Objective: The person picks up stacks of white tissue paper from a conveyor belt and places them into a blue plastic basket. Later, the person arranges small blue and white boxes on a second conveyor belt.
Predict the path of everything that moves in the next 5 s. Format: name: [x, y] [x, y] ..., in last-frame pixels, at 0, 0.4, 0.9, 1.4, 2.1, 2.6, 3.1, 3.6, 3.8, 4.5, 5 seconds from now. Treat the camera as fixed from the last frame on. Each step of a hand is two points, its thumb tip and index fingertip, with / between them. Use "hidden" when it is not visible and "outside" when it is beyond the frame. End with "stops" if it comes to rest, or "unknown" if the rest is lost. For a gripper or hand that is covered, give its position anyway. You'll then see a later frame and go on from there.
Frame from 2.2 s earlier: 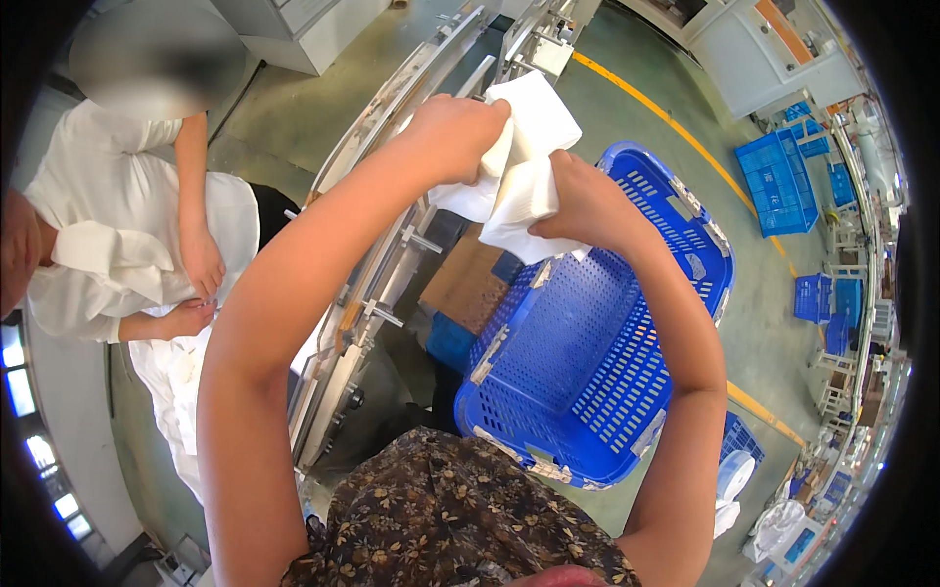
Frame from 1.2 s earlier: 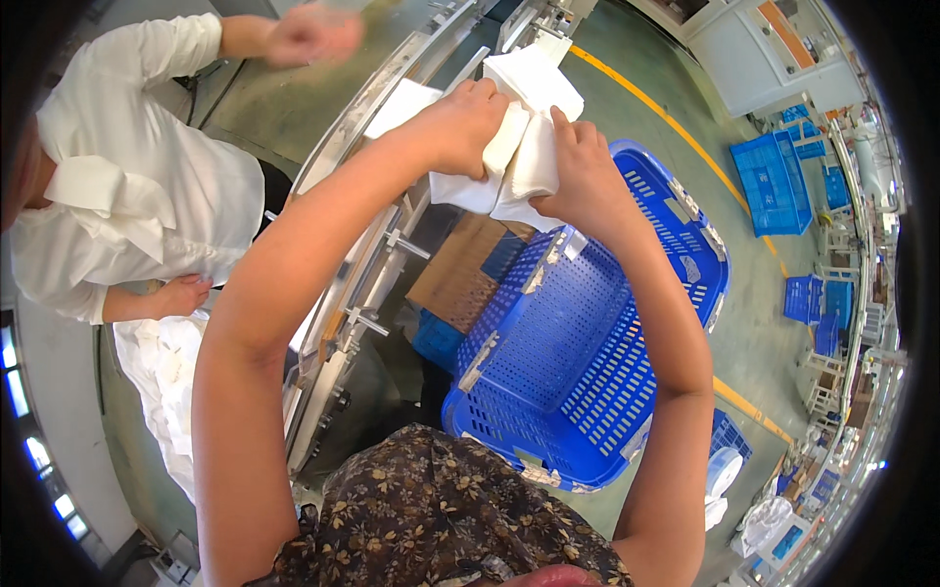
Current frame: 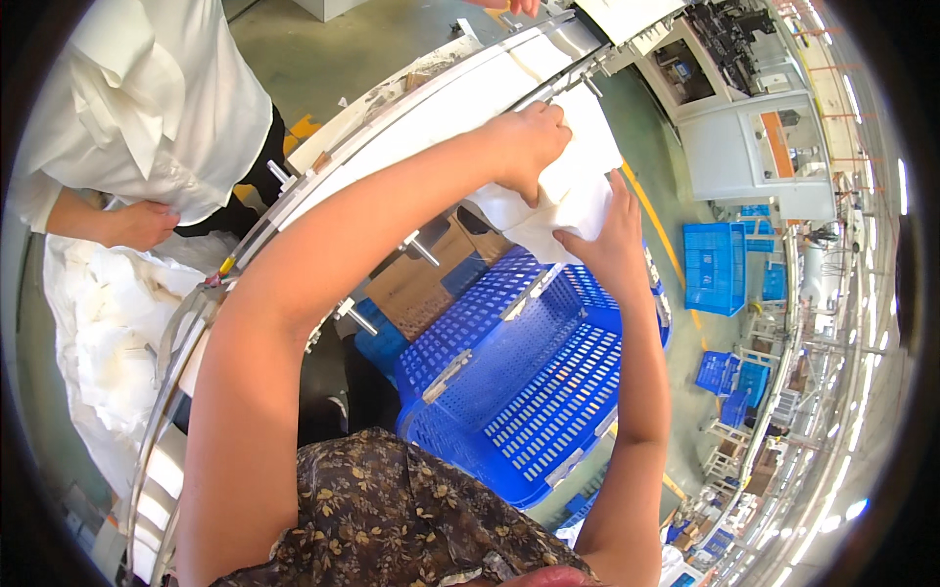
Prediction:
stack of white tissues: [526, 191] [554, 191] [572, 176] [596, 183] [447, 452] [604, 490] [686, 303] [670, 246] [681, 285] [637, 32] [622, 27]
stack of white tissues: [576, 213] [596, 215] [601, 212] [622, 200] [616, 485] [599, 502] [688, 407] [736, 275] [715, 189] [650, 23] [636, 22]
left hand: [527, 198]/[554, 144] [545, 198]/[560, 166] [570, 180]/[573, 169] [555, 182]/[561, 168] [445, 460]/[460, 417] [604, 492]/[606, 471] [668, 337]/[661, 305] [676, 296]/[654, 269] [694, 289]/[674, 267] [641, 42]/[630, 13] [629, 43]/[611, 10]
right hand: [565, 234]/[618, 172] [576, 237]/[628, 181] [585, 229]/[622, 191] [590, 220]/[638, 182] [629, 509]/[633, 478] [607, 515]/[605, 502] [697, 417]/[692, 403] [744, 282]/[737, 272] [735, 198]/[724, 189] [656, 32]/outside [641, 34]/outside

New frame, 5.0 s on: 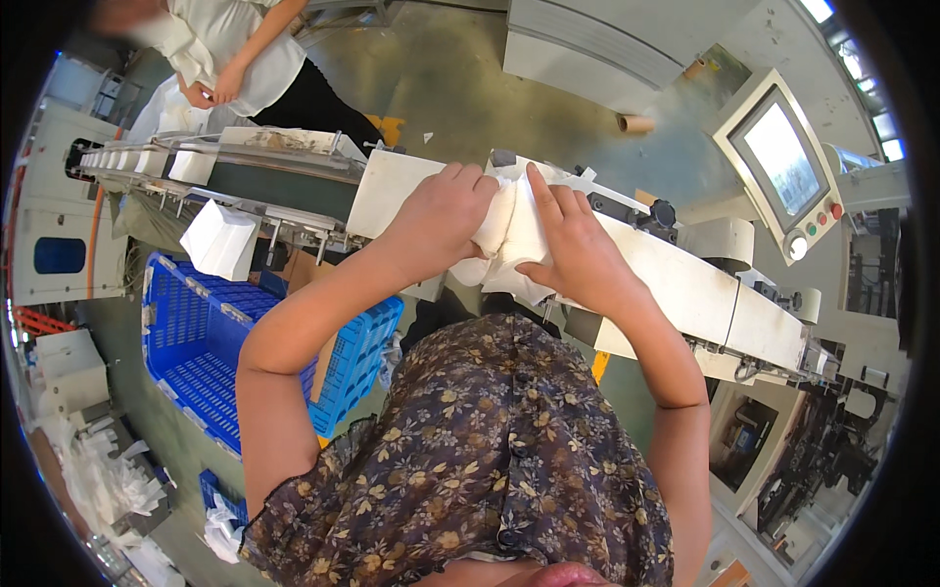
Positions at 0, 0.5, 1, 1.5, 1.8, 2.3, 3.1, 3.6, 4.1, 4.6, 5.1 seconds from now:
stack of white tissues: [485, 223] [486, 221] [477, 209] [447, 217] [436, 217] [276, 123] [193, 146] [187, 116] [185, 80] [185, 80] hidden
stack of white tissues: [524, 239] [550, 234] [540, 226] [502, 231] [493, 226] [512, 239] [467, 236] [383, 221] [347, 190] [228, 174] [119, 262]
left hand: [475, 254]/[493, 185] [483, 255]/[508, 171] [468, 252]/[490, 162] [439, 248]/[463, 180] [437, 263]/[447, 168] [276, 117]/[265, 107] [174, 143]/[192, 145] [173, 115]/[188, 117] [157, 91]/[170, 102] [184, 196]/[189, 178] [114, 295]/[119, 282]
right hand: [529, 270]/[539, 171] [544, 270]/[544, 173] [533, 267]/[529, 163] [503, 266]/[494, 163] [492, 264]/[484, 161] [514, 261]/[534, 156] [456, 248]/[468, 146] [328, 205]/[398, 144] [287, 153]/[331, 115] [208, 167]/[232, 125] [214, 173]/[202, 173]

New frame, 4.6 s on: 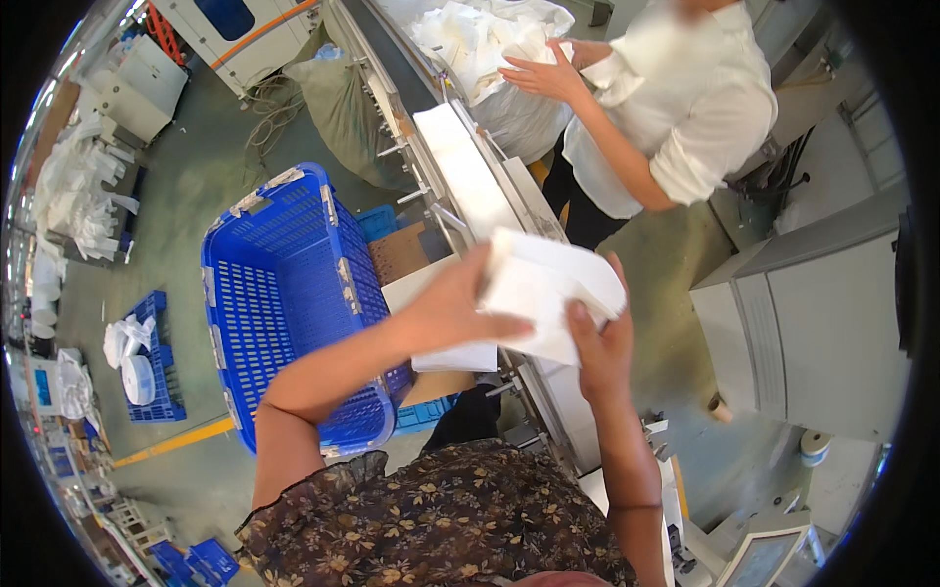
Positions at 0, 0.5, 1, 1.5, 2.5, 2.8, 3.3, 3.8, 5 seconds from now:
stack of white tissues: [549, 293] [283, 167] [322, 335] [327, 364] [530, 408] [615, 481] [647, 479] hidden hidden
small stack of white tissues: hidden [487, 202] [540, 295] [542, 255] [627, 433] [639, 466] [658, 478] hidden hidden
left hand: [534, 335]/[518, 254] [241, 210]/[259, 183] [294, 358]/[290, 324] [306, 393]/[298, 349] [503, 417]/[530, 359] [615, 503]/[627, 470] [452, 520]/[457, 511] [377, 575]/[377, 573] outside
right hand: [569, 304]/[609, 258] [479, 186]/[462, 163] [527, 298]/[510, 274] [564, 305]/[567, 230] [597, 505]/[565, 403] [623, 518]/[641, 484] [700, 480]/[707, 449] [374, 509]/[348, 500] [220, 512]/[215, 502]

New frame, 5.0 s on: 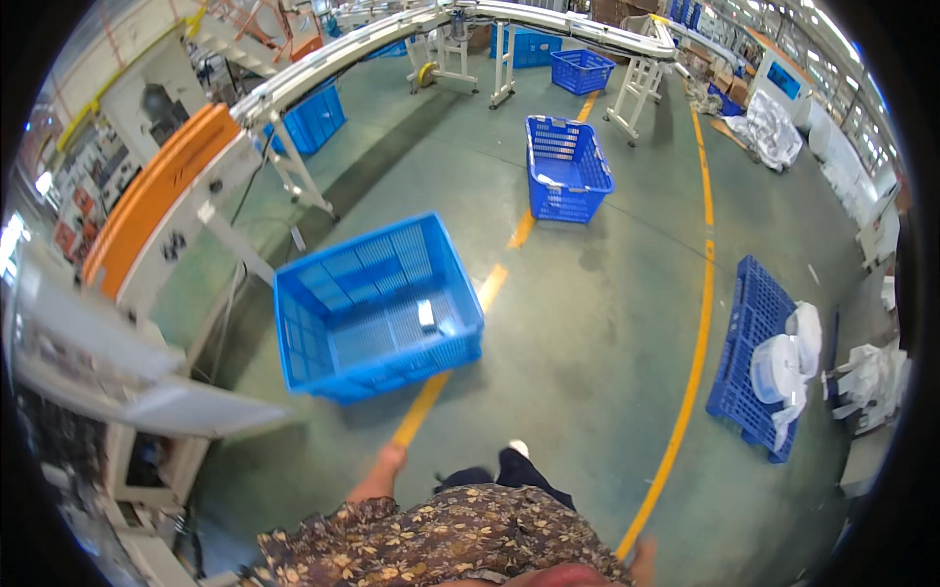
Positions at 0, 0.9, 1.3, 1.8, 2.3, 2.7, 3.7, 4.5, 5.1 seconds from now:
blue and white tissue pack: hidden hidden hidden hidden [272, 59] [251, 100] [315, 38] hidden hidden
blue and white tissue pack: hidden hidden hidden hidden hidden [360, 46] [341, 31] hidden hidden
blue and white tissue pack: hidden hidden hidden hidden hidden hidden [326, 61] [351, 48] [359, 45]
blue and white tissue pack: hidden hidden hidden hidden hidden hidden [345, 49] [371, 36] [367, 38]
left hand: [409, 446]/[408, 452] [430, 101]/[430, 106] [345, 58]/[342, 59] [368, 44]/[367, 46] [309, 68]/[306, 70] [247, 108]/[238, 114] [330, 48]/[322, 61] [351, 44]/[341, 45] [282, 80]/[275, 80]
right hand: [630, 510]/[642, 506] [513, 117]/[514, 116] [391, 24]/[390, 23] [390, 14]/[387, 11] [365, 43]/[362, 49] [358, 43]/[358, 46] [351, 38]/[354, 46] [369, 28]/[364, 33] [366, 35]/[363, 27]

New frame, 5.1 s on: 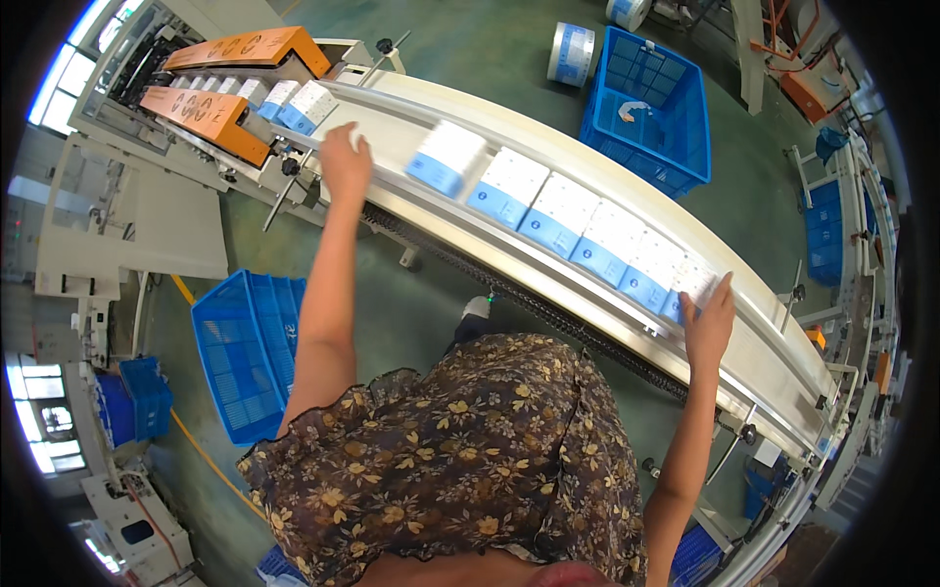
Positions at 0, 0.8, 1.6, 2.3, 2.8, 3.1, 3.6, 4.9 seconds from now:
blue and white tissue pack: [690, 291] [809, 405] hidden hidden hidden hidden hidden hidden
row of four blue and white tissue packs: [532, 203] [617, 241] [606, 244] [758, 355] hidden hidden hidden hidden
row of four blue and white tissue packs: hidden hidden hidden [581, 221] [596, 239] [593, 236] [623, 253] hidden
row of five blue and white tissue packs: hidden hidden hidden hidden hidden hidden [453, 160] [598, 240]
left hand: [362, 140]/[353, 123] [573, 209]/[563, 175] [574, 188]/[544, 184] [481, 145]/[453, 124] [574, 185]/[527, 179] [572, 182]/[523, 178] [589, 212]/[584, 160] [543, 171]/[510, 155]
right hand: [693, 293]/[730, 273] [670, 284]/[691, 272] [678, 257]/[688, 274] [650, 264]/[682, 243] [666, 252]/[675, 271] [661, 247]/[675, 268] [700, 281]/[732, 263] [675, 264]/[714, 255]

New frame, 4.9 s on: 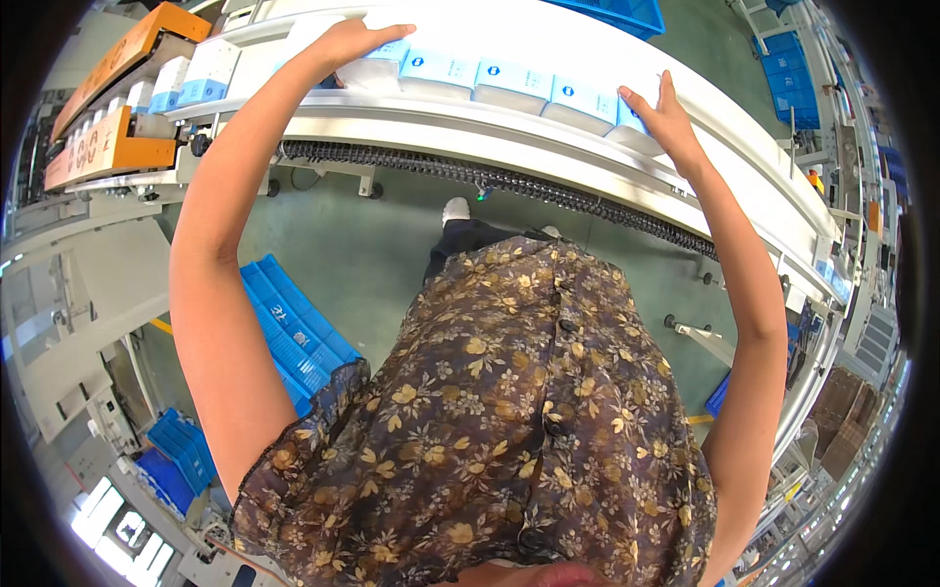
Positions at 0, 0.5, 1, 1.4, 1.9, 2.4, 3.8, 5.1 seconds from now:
blue and white tissue pack: hidden hidden hidden hidden hidden [670, 170] [747, 9] hidden
blue and white tissue pack: hidden [562, 81] [581, 75] [656, 106] [710, 144] hidden hidden hidden
left hand: [415, 36]/[380, 37] [525, 82]/[546, 54] [527, 62]/[545, 37] [544, 85]/[582, 59] [597, 164]/[612, 139] [559, 228]/[563, 220] outside unknown
right hand: [621, 92]/[669, 78] [559, 94]/[577, 51] [591, 44]/[589, 57] [608, 85]/[625, 71] [730, 250]/[757, 247] [529, 327]/[532, 326] [730, 13]/[741, 25] unknown

